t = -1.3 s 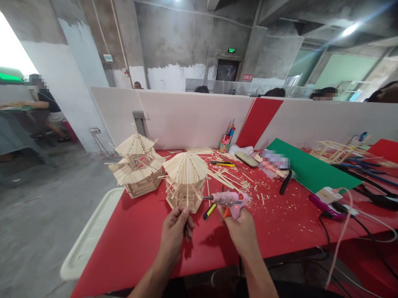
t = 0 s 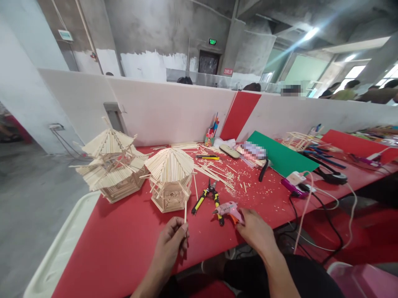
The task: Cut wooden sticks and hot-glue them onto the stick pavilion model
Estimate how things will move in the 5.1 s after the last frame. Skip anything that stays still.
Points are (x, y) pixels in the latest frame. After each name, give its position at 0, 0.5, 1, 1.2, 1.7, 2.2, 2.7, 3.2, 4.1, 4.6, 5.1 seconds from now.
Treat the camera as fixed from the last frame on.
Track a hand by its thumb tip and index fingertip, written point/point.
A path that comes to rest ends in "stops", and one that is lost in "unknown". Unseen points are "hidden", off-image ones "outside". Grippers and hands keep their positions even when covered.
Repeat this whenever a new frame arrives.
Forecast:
pink hot glue gun: (229, 210) (253, 201) stops
short wooden stick: (185, 214) (191, 216) (188, 221) (183, 227) (180, 223) (185, 227) (185, 231) (184, 226) (154, 207) (151, 203) (152, 196)
yellow and black cutting pliers: (209, 193) (209, 193) (206, 191) (205, 195) (209, 208) (204, 238) (204, 241) (214, 241) (209, 228) stops
left hand: (190, 221)/(186, 231) (194, 223)/(191, 234) (191, 229)/(189, 235) (187, 232)/(184, 239) (182, 227)/(185, 226) (185, 230)/(187, 238) (185, 231)/(186, 243) (186, 226)/(184, 238) (152, 215)/(152, 221) (147, 214)/(149, 222) (148, 204)/(149, 209)
right hand: (240, 220)/(236, 210) (217, 202)/(224, 192) (196, 194)/(217, 188) (198, 200)/(216, 189) (215, 223)/(222, 207) (218, 269)/(207, 230) (217, 271)/(203, 239) (221, 267)/(210, 242) (186, 198)/(188, 191) (200, 184)/(202, 177) (185, 195)/(189, 189)

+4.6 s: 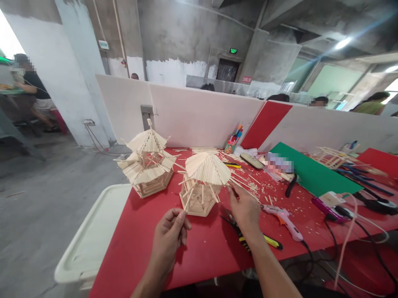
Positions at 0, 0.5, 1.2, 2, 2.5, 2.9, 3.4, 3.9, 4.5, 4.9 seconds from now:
short wooden stick: (188, 201) (188, 194) (195, 200) stops
left hand: (186, 211)/(186, 219) (186, 201)/(184, 207) (194, 206)/(193, 212) (194, 205)/(193, 211) (193, 204)/(193, 210) (195, 203)/(194, 210) (196, 203)/(195, 209) (195, 203)/(195, 208) (194, 202)/(195, 207) (192, 209)/(194, 215)
right hand: (232, 189)/(231, 183) (220, 198)/(221, 192) (226, 190)/(224, 187) (205, 208)/(201, 197) (203, 208)/(198, 192) (203, 207)/(198, 192) (203, 207)/(197, 192) (203, 208)/(197, 192) (203, 208)/(197, 192) (223, 230)/(226, 204)

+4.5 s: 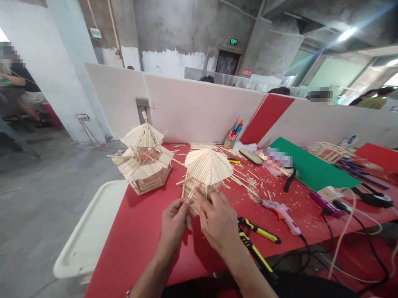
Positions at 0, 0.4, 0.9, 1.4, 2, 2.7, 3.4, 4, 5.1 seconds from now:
short wooden stick: (193, 193) (193, 195) (234, 213) (261, 214) (262, 213) (257, 211) (242, 203) (240, 215) (241, 219)
yellow and black cutting pliers: (248, 232) (248, 232) (257, 235) (276, 241) (277, 241) (284, 243) (300, 239) (283, 231) (281, 252)
left hand: (192, 199)/(193, 204) (190, 207)/(192, 212) (232, 220)/(231, 226) (258, 221)/(256, 235) (261, 221)/(255, 233) (257, 216)/(253, 227) (257, 207)/(248, 193) (246, 216)/(247, 216) (249, 229)/(255, 239)
right hand: (201, 205)/(195, 188) (222, 226)/(225, 201) (279, 269)/(263, 231) (290, 287)/(268, 235) (286, 284)/(265, 232) (295, 291)/(266, 234) (317, 296)/(269, 260) (278, 262)/(263, 220) (284, 291)/(260, 242)

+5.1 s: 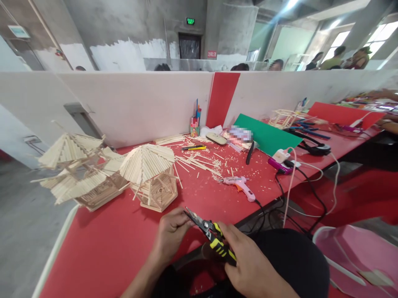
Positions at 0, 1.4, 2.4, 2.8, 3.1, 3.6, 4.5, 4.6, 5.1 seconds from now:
pink hot glue gun: (240, 184) (240, 184) (240, 184) (240, 184) (240, 184) (240, 184) (224, 185) (221, 185) (183, 200)
short wooden stick: (187, 212) (135, 206) (132, 202) (134, 201) (135, 199) (136, 198) (137, 212) (139, 212) (153, 225)
yellow and black cutting pliers: (213, 234) (198, 199) stops
left hand: (194, 219)/(200, 226) (133, 209)/(134, 218) (132, 205)/(133, 209) (130, 205)/(131, 209) (134, 200)/(136, 207) (135, 201)/(137, 209) (136, 221)/(144, 224) (138, 221)/(145, 225) (149, 230)/(156, 232)
right hand: (232, 263)/(214, 225) (214, 195)/(214, 188) (155, 209)/(140, 192) (155, 208)/(140, 191) (156, 208)/(141, 192) (154, 212)/(136, 196) unknown

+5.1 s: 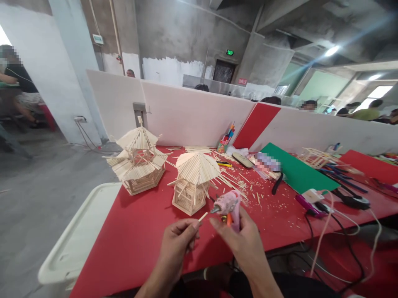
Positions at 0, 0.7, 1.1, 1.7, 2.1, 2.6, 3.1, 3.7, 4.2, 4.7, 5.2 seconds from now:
pink hot glue gun: (229, 205) (245, 220) (246, 221) (274, 206) (271, 204) stops
short wooden stick: (201, 219) (214, 223) (219, 225) (216, 219) (223, 222) (221, 214) (217, 211) (222, 231) (224, 242) (221, 243) (229, 289)
yellow utility knife: (225, 165) (225, 165) (225, 165) (225, 165) (225, 165) (225, 165) (223, 157) (256, 254) (246, 258) (238, 254) (255, 219)
left hand: (200, 222)/(201, 226) (214, 223)/(216, 220) (220, 227)/(218, 224) (222, 221)/(216, 214) (228, 220)/(223, 222) (227, 215)/(222, 218) (219, 210)/(217, 216) (227, 229)/(220, 233) (227, 244)/(225, 247) (228, 250)/(223, 254) (233, 273)/(229, 293)
right hand: (216, 217)/(221, 212) (225, 221)/(228, 225) (227, 222)/(230, 227) (268, 216)/(265, 218) (274, 213)/(271, 213) (226, 169)/(227, 165) (224, 160)/(226, 157) (257, 256)/(257, 252) (264, 273)/(255, 247) (259, 266)/(249, 242) (272, 235)/(262, 223)

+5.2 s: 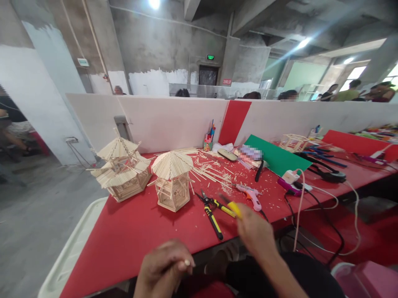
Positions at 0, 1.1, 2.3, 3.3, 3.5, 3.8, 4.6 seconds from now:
pink hot glue gun: (250, 194) (250, 194) (253, 191) (192, 197) (192, 196) (190, 195) (188, 198)
short wooden stick: (187, 263) (183, 263) (161, 198) stops
yellow utility knife: (233, 208) (215, 217) (214, 188) stops
left hand: (188, 249)/(189, 268) (184, 262)/(183, 287) (162, 203)/(162, 211) (161, 199)/(163, 206) stops
right hand: (239, 218)/(233, 209) (223, 222)/(222, 217) (243, 200)/(247, 206) (188, 194)/(187, 185) (188, 194)/(187, 184) (188, 194)/(186, 183) (185, 196)/(184, 189)

